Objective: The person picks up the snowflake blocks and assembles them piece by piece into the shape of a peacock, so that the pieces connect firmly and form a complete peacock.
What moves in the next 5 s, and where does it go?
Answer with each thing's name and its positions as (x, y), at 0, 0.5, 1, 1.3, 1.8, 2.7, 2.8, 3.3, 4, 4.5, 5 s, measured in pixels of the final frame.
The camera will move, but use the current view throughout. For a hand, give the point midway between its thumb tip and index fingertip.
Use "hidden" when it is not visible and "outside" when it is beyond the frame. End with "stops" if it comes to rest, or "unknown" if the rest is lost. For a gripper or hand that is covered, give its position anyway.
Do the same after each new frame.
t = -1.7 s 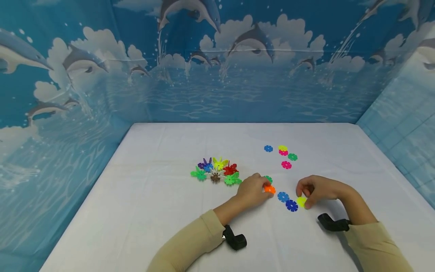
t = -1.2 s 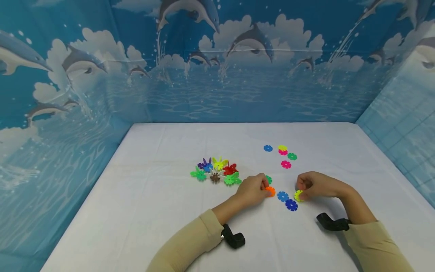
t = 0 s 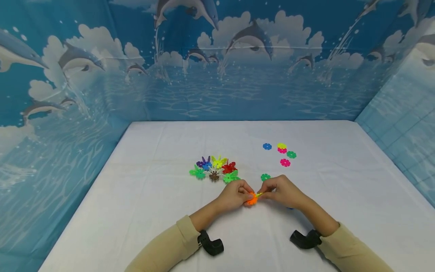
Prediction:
orange snowflake block: (251, 199) (253, 198) (253, 192) (254, 191) (254, 191) (252, 190) (252, 190) (252, 194) (259, 209) (259, 192) (256, 182)
yellow snowflake block: (258, 195) (260, 192) (252, 186) (252, 183) (253, 181) (249, 180) (249, 180) (249, 184) (251, 190) (252, 195) (250, 191)
light blue snowflake block: hidden hidden (282, 195) (280, 194) (268, 188) (262, 186) (261, 186) (259, 191) (263, 201) (255, 183) (247, 178)
dark blue snowflake block: (291, 205) (291, 205) (291, 205) (291, 205) (291, 205) (291, 205) (291, 205) (291, 205) (291, 205) (291, 205) (280, 198)
left hand: (260, 195) (261, 192) (259, 190) (259, 190) (259, 188) (257, 188) (257, 188) (257, 191) (265, 200) (261, 191) (258, 185)
right hand: (266, 198) (267, 194) (284, 189) (285, 194) (276, 187) (270, 189) (270, 190) (269, 194) (270, 200) (288, 199) (287, 195)

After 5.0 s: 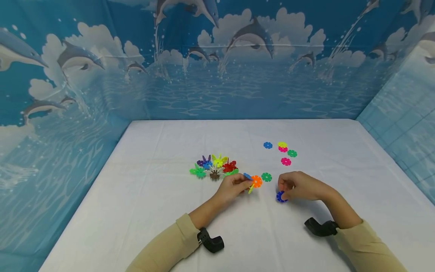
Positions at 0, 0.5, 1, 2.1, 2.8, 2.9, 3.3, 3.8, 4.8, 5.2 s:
orange snowflake block: (257, 181) (256, 183) (256, 184) (260, 187) (253, 195) (252, 194) (251, 190) (250, 188) (246, 185) (247, 187)
yellow snowflake block: (251, 190) (251, 192) (250, 192) (256, 194) (252, 202) (252, 201) (252, 197) (251, 196) (247, 193) (246, 195)
light blue snowflake block: (247, 177) (248, 178) (247, 180) (254, 181) hidden hidden hidden hidden (252, 191) (253, 195)
dark blue snowflake block: (281, 197) (266, 181) (265, 181) (266, 183) (256, 186) (255, 185) (251, 182) (250, 180) stops
yellow snowflake block: (283, 144) (283, 144) (283, 144) (283, 144) (283, 144) (283, 144) (282, 145) (279, 144) (257, 172) (255, 179)
left hand: (258, 185) (258, 186) (258, 187) (260, 184) (263, 188) (261, 186) (258, 183) (256, 181) (253, 175) (253, 178)
right hand: (287, 194) (276, 183) (273, 183) (273, 186) (279, 164) (283, 154) (292, 143) (289, 145) (266, 174) (262, 182)

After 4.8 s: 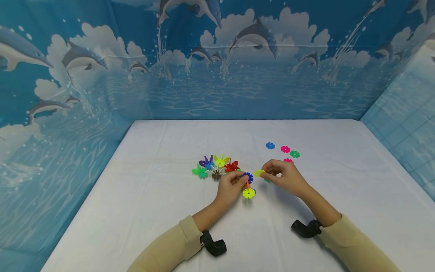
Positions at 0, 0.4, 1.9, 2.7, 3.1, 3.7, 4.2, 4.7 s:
orange snowflake block: (248, 185) (248, 188) (212, 184) (212, 183) (212, 183) (213, 182) (212, 184) hidden
yellow snowflake block: (249, 193) (248, 196) (214, 190) stops
dark blue snowflake block: (249, 178) (249, 180) (208, 175) stops
yellow snowflake block: (259, 173) (257, 179) (214, 173) (213, 172) (213, 172) (215, 172) (217, 173) (220, 176)
multicolored snowflake block assembly: (217, 168) (217, 168) (217, 168) (218, 171) (218, 169) (219, 169) (224, 172) (228, 177)
left hand: (255, 176) (255, 179) (216, 176) (216, 176) (217, 176) (218, 176) (222, 174) (223, 175)
right hand: (268, 175) (264, 183) (233, 157) (227, 165) (227, 162) (229, 162) (236, 160) (243, 169)

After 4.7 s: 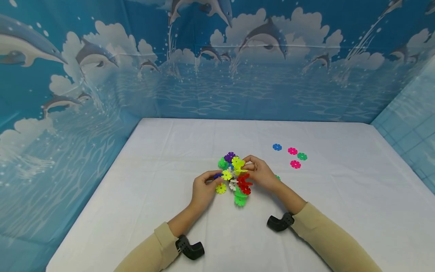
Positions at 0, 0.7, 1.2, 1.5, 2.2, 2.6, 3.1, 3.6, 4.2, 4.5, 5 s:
yellow snowflake block: (221, 188) (223, 190) (218, 186) (216, 186) (223, 175) stops
light blue snowflake block: hidden hidden hidden (205, 178) (215, 167) stops
dark blue snowflake block: (217, 176) (221, 177) (215, 173) (213, 173) (225, 160) stops
multicolored snowflake block assembly: (235, 177) (237, 178) (230, 172) (226, 170) (230, 171) stops
green snowflake block: (277, 178) (277, 178) (277, 178) (277, 178) (277, 178) (277, 178) (277, 178) (276, 180) (276, 179) (274, 176) (264, 174)
green snowflake block: (302, 156) (302, 156) (302, 156) (302, 156) (302, 156) (302, 156) (302, 156) (303, 155) (292, 160) (282, 168) (274, 175)
left hand: (229, 175) (233, 179) (227, 172) (224, 170) (221, 168) (231, 169) (273, 184) (284, 180) (283, 178) (280, 172) (269, 172)
right hand: (250, 169) (251, 175) (245, 167) (242, 163) (248, 155) (268, 152) (306, 148) (310, 155) (300, 161) (291, 169) (282, 178)

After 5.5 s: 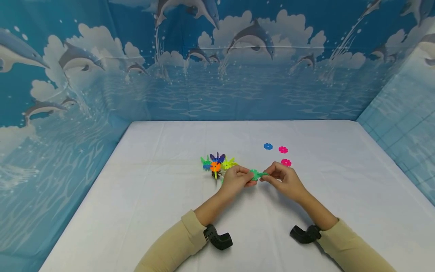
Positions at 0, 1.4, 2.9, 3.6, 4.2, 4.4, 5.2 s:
green snowflake block: (255, 175) (262, 199) (250, 184) (249, 186) (253, 187) (257, 194) (261, 193)
green snowflake block: (262, 175) (266, 192) (249, 175) (249, 177) (250, 178) hidden hidden
pink snowflake block: (286, 162) (286, 162) (260, 184) (259, 187) (260, 183) (263, 186) (258, 183)
left hand: (260, 173) (266, 200) (256, 184) (256, 187) (258, 185) (260, 181) (264, 190)
right hand: (271, 178) (292, 162) (268, 187) (266, 190) (267, 186) (270, 188) (283, 157)

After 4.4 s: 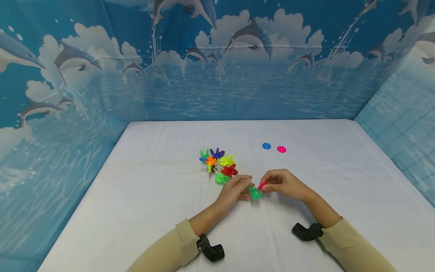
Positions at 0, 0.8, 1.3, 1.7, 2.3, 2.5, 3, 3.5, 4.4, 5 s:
green snowflake block: (256, 193) (259, 193) (256, 187) (254, 184) (251, 182) (250, 182) (250, 181) (250, 183) (256, 189) (253, 191)
green snowflake block: hidden hidden hidden hidden hidden hidden (243, 188) (243, 189) (257, 196) (253, 198)
pink snowflake block: (261, 186) (257, 183) (251, 179) (249, 176) (245, 176) (243, 175) (242, 176) (243, 177) (255, 184) hidden
pink snowflake block: (281, 150) (281, 150) (281, 149) (280, 151) (267, 169) (264, 175) (260, 179) (259, 184) (259, 181) (252, 184)
left hand: (258, 180) (262, 190) (259, 186) (258, 183) (255, 181) (253, 180) (253, 180) (255, 182) (258, 182) (258, 184)
right hand: (268, 187) (281, 156) (288, 148) (286, 153) (274, 171) (271, 177) (265, 182) (265, 187) (264, 185) (268, 175)

